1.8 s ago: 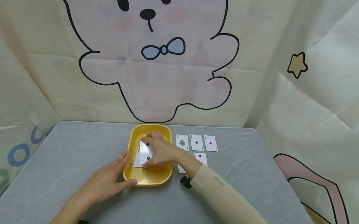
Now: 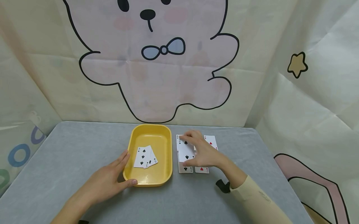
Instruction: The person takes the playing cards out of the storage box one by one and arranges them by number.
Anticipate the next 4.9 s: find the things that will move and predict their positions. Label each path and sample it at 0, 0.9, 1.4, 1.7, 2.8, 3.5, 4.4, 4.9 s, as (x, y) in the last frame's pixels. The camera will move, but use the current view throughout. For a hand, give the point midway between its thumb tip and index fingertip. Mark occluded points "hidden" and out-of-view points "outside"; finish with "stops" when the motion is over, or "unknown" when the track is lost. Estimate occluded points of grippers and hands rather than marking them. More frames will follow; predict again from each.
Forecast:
two of spades playing card: (186, 150) (206, 155) (215, 159) (218, 160) stops
right hand: (182, 151) (202, 157) (213, 160) (216, 163) (216, 161) (205, 152) (182, 140) (164, 140)

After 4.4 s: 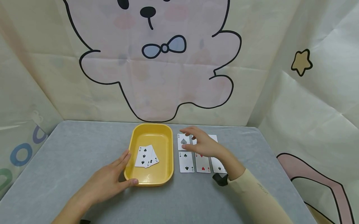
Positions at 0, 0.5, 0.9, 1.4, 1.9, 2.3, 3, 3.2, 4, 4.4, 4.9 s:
three of spades playing card: (144, 156) (144, 156) (144, 156) (144, 156) (144, 156) (144, 156) (144, 156) (144, 156) (145, 149) (150, 148) (159, 148)
right hand: (183, 139) (165, 140) (149, 144) (142, 149) (142, 155) (142, 157) (142, 158) (142, 157) (144, 149) (148, 149) (158, 149)

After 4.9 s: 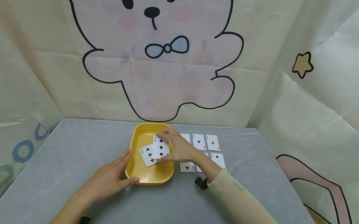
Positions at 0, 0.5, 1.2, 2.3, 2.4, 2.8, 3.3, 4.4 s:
three of spades playing card: (161, 147) (168, 151) (182, 160) (193, 183) (193, 184) (192, 187) (190, 191) (190, 191)
right hand: (159, 148) (165, 152) (179, 162) (191, 186) (191, 188) (190, 190) (190, 182) (155, 157)

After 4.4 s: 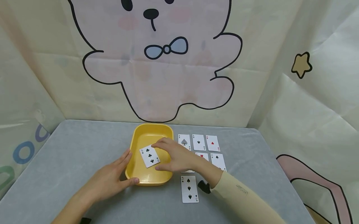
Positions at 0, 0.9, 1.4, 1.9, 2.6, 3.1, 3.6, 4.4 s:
three of clubs playing card: (150, 156) (150, 156) (147, 157) (147, 158) (147, 158) (148, 158) (147, 153) (158, 150)
right hand: (155, 158) (142, 153) (143, 157) (144, 159) (144, 160) (144, 159) (144, 155) (154, 152)

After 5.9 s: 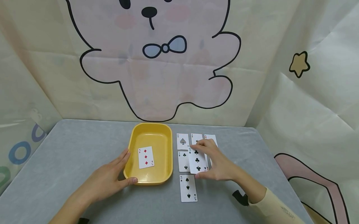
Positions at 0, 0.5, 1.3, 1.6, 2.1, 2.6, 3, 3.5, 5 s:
three of clubs playing card: (197, 160) (206, 171) (208, 184) stops
right hand: (195, 163) (203, 175) (206, 191) (206, 191) (208, 181) (202, 163) (193, 158) (177, 146) (143, 152)

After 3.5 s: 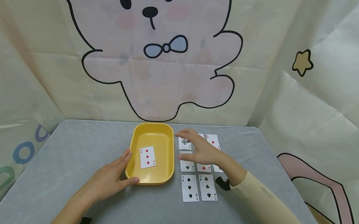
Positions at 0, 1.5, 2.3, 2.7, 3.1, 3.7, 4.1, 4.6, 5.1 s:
three of diamonds playing card: (148, 157) (148, 157) (147, 157) (147, 158) (147, 159) (147, 160) (146, 156) (151, 153) (158, 152)
right hand: (178, 146) (144, 152) (145, 159) (145, 159) (145, 160) (144, 162) (142, 159) (148, 155) (155, 154)

